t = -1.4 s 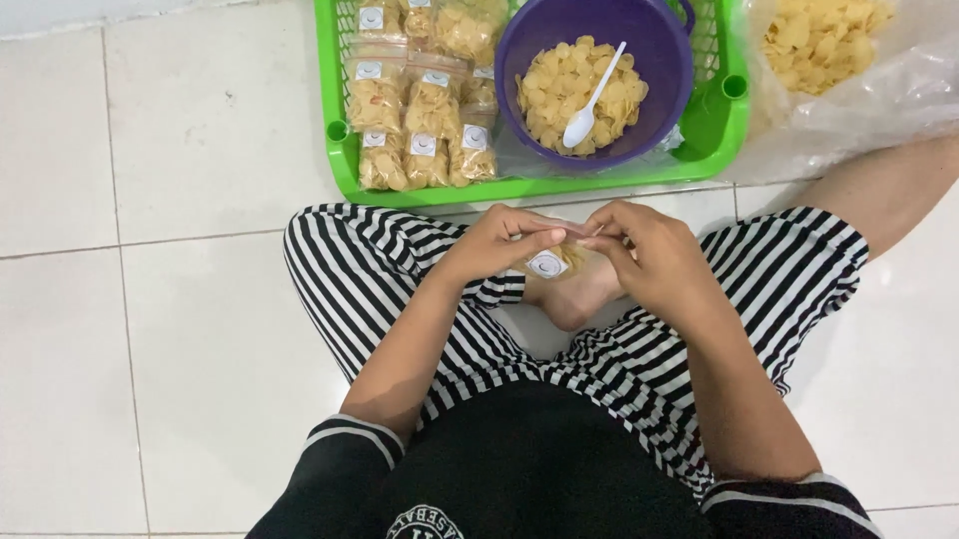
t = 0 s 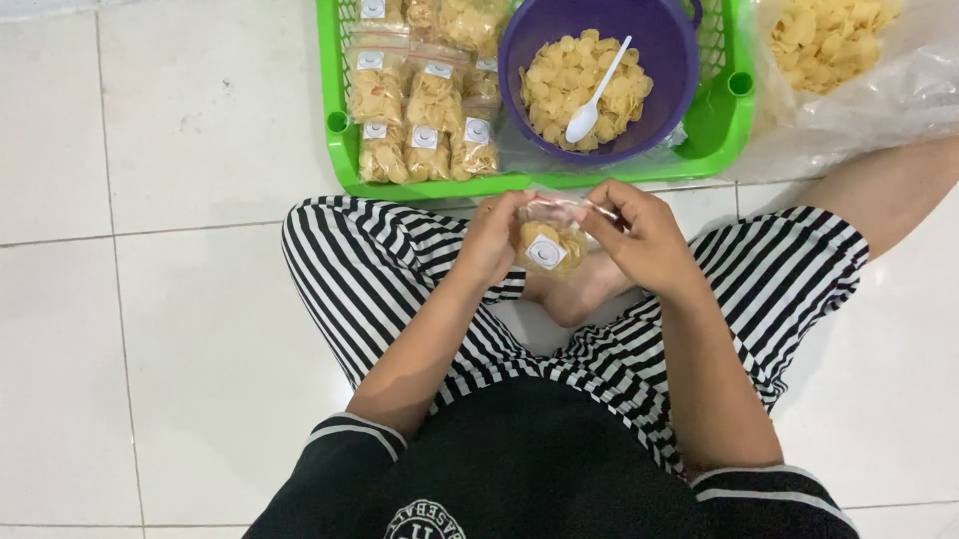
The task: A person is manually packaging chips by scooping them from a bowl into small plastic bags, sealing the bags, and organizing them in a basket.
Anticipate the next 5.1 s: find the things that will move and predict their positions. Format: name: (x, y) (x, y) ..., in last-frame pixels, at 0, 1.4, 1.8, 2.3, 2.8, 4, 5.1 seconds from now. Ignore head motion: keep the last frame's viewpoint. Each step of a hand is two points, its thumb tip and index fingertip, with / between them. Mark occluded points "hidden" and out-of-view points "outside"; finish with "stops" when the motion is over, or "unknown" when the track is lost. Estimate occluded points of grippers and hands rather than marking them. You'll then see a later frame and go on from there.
small labeled zip bag of chips: (550, 241) (542, 207) (531, 218) (473, 124) (481, 160) (485, 6) (478, 14)
small labeled zip bag of chips: (470, 21) (470, 21) (470, 21) (470, 21) (454, 28) (397, 7) (397, 7)
left hand: (534, 192)/(549, 204) (548, 203)/(549, 204) (530, 220)/(526, 194) (440, 148)/(434, 113) (407, 62)/(407, 35) (458, 106)/(441, 78) (488, 114)/(481, 100)
right hand: (581, 212)/(581, 218) (563, 219)/(574, 199) (546, 225)/(548, 211) (480, 122)/(481, 118) (487, 161)/(495, 166) (494, 68)/outside (636, 61)/(625, 49)

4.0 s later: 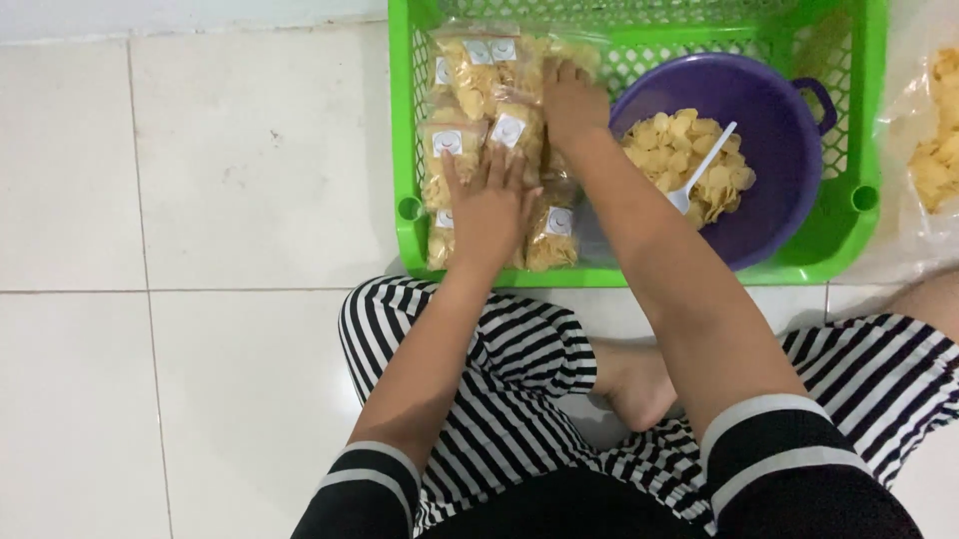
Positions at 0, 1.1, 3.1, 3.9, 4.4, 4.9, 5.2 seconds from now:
small labeled zip bag of chips: (566, 63) (569, 85) stops
large clear plastic bag of chips: (923, 142) (923, 142) (923, 142) (923, 142) (945, 120) (955, 152) outside
left hand: (541, 190)/(522, 153) (587, 218)/(578, 198) (801, 287)/(806, 278) (725, 274)/(743, 265) (694, 247)/(759, 197) (818, 254)/(836, 219) (723, 201)/(735, 178)
right hand: (569, 130)/(552, 55) (769, 182)/(760, 169) outside (928, 197)/(943, 180) (885, 202)/(863, 210) (854, 267)/(843, 284) (822, 195)/(831, 166)

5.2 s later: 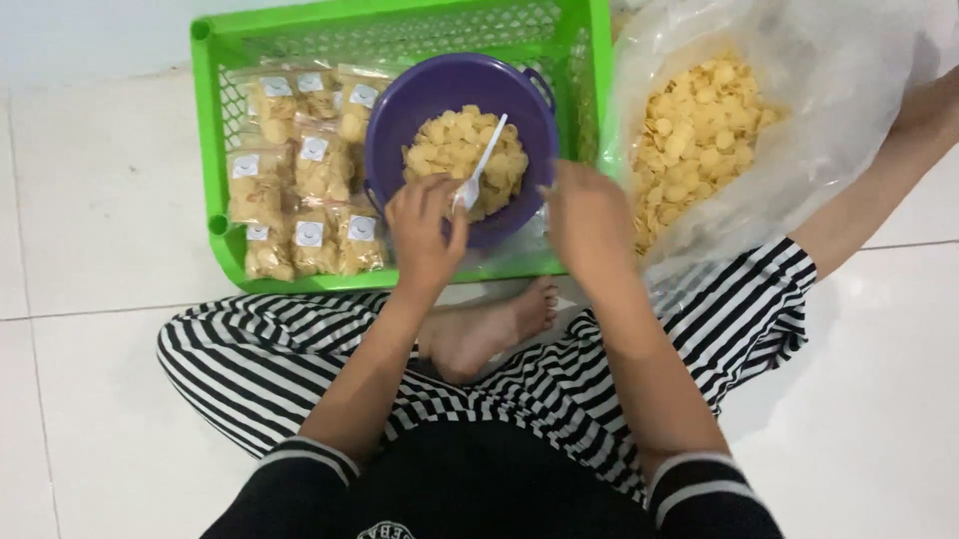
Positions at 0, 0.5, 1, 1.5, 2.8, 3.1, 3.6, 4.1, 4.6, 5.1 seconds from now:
purple plastic bowl: (462, 150) (462, 150) (470, 146) (531, 119) (540, 140) (535, 131) stops
white plastic spoon: (477, 171) (461, 189) (715, 141) (698, 171) (655, 129) (702, 116) (654, 108) (730, 153) (707, 135) (651, 144)
left hand: (462, 205)/(462, 185) (407, 220)/(380, 197) (429, 205)/(409, 185) (460, 220)/(428, 176) (477, 215)/(470, 199) (480, 208)/(473, 193) (475, 208)/(468, 192) stops
right hand: (547, 196)/(551, 171) (489, 174)/(482, 167) (740, 170)/(754, 139) (681, 216)/(690, 201) (662, 139)/(663, 130) (706, 144)/(714, 142) (665, 154)/(670, 129) (704, 188)/(731, 176) (696, 174)/(704, 166) (654, 152)/(648, 145)

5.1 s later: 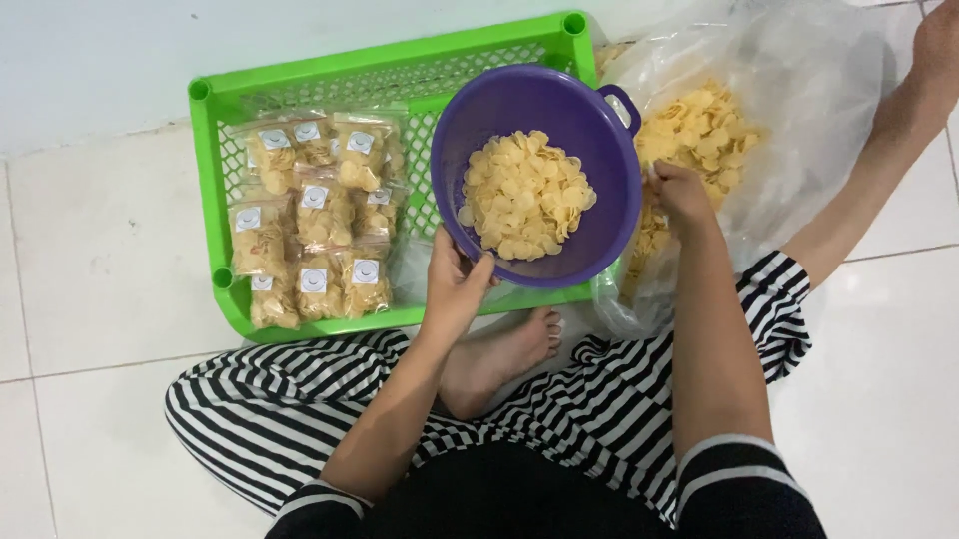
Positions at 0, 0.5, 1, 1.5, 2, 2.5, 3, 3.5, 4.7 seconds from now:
purple plastic bowl: (536, 175) (535, 177) (527, 180) (538, 178) (539, 177) (531, 175) (493, 174) (485, 171) (485, 171)
white plastic spoon: (652, 171) (617, 186) (722, 167) (665, 161) (718, 158) (577, 156) (580, 194) (520, 240) (511, 219)
left hand: (486, 253)/(477, 234) (488, 251)/(481, 230) (472, 250)/(463, 237) (480, 250)/(476, 237) (483, 251)/(475, 239) (469, 245)/(458, 228) (451, 240)/(439, 227) (449, 245)/(397, 219) (662, 154)/(632, 128)
right hand: (651, 172)/(645, 165) (631, 240)/(610, 198) (710, 191)/(722, 179) (649, 171)/(665, 167) (711, 162)/(692, 157) (569, 171)/(560, 164) (575, 226)/(571, 204) (525, 267)/(510, 253) (656, 157)/(674, 127)

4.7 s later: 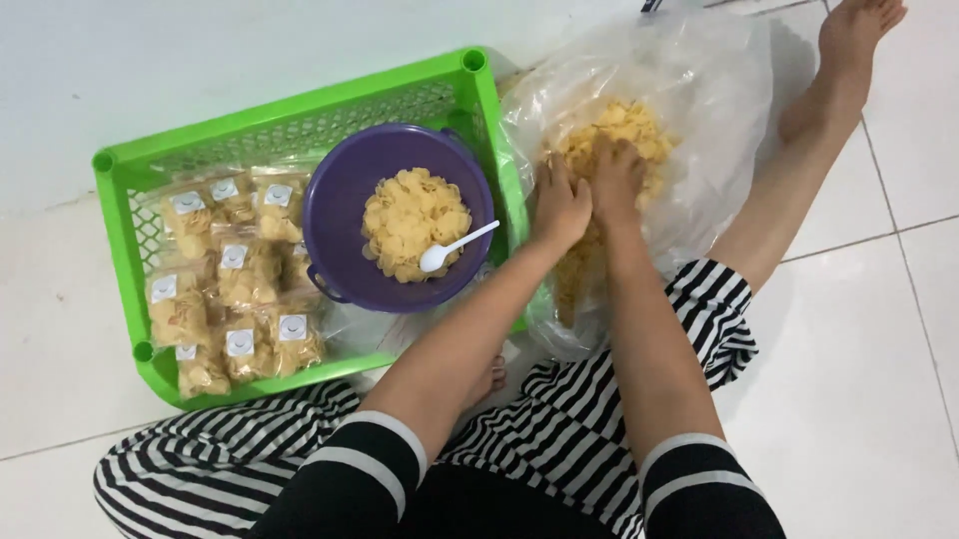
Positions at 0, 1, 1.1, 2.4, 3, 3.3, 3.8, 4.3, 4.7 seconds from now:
left hand: (583, 176)/(555, 151) (524, 174)/(540, 165) (480, 194)/(508, 180) (600, 220)/(575, 215) (570, 183)/(574, 192) (488, 197)/(513, 191) (393, 201)/(388, 178) (579, 253)/(579, 240) (561, 281)/(560, 255)
right hand: (589, 173)/(604, 142) (582, 194)/(593, 173) (517, 212)/(525, 189) (569, 305)/(582, 240) (590, 222)/(603, 207) (480, 233)/(483, 202) (417, 239)/(429, 169) (591, 238)/(595, 208) (598, 308)/(593, 215)

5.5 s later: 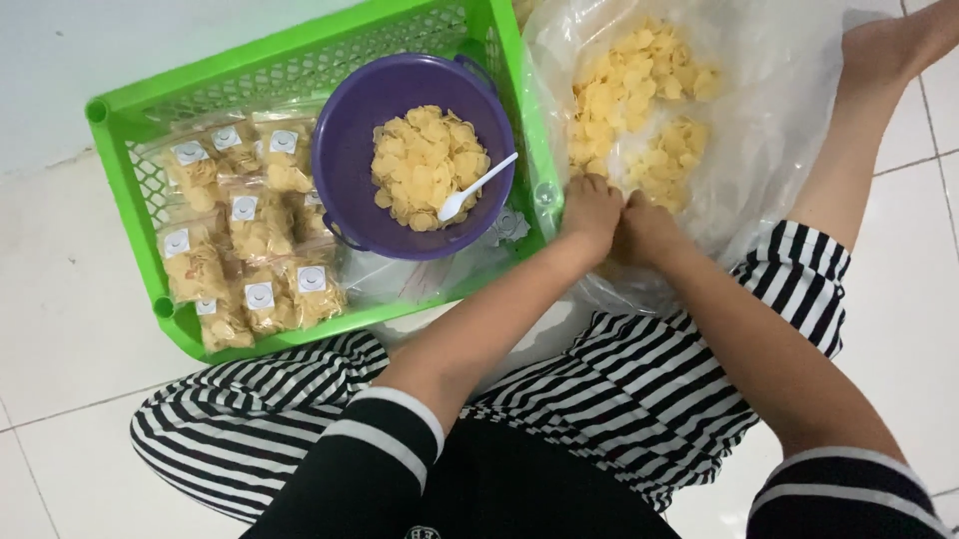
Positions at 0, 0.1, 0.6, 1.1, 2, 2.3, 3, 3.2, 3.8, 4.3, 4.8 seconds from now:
left hand: (593, 221)/(607, 192) (623, 221)/(632, 178) (432, 118)/(451, 121) (389, 124)/(381, 109) (591, 175)/(591, 160) (591, 173)/(596, 172) (560, 158)/(569, 147) (510, 134)/(528, 118) (359, 132)/(369, 117) (562, 177)/(553, 137) (578, 219)/(583, 174)
right hand: (608, 248)/(614, 219) (616, 230)/(625, 197) (434, 154)/(441, 117) (454, 114)/(449, 89) (590, 206)/(593, 185) (584, 257)/(583, 234) (637, 190)/(647, 156) (577, 149)/(601, 106) (396, 105)/(408, 99) (596, 148)/(624, 94) (570, 228)/(565, 192)

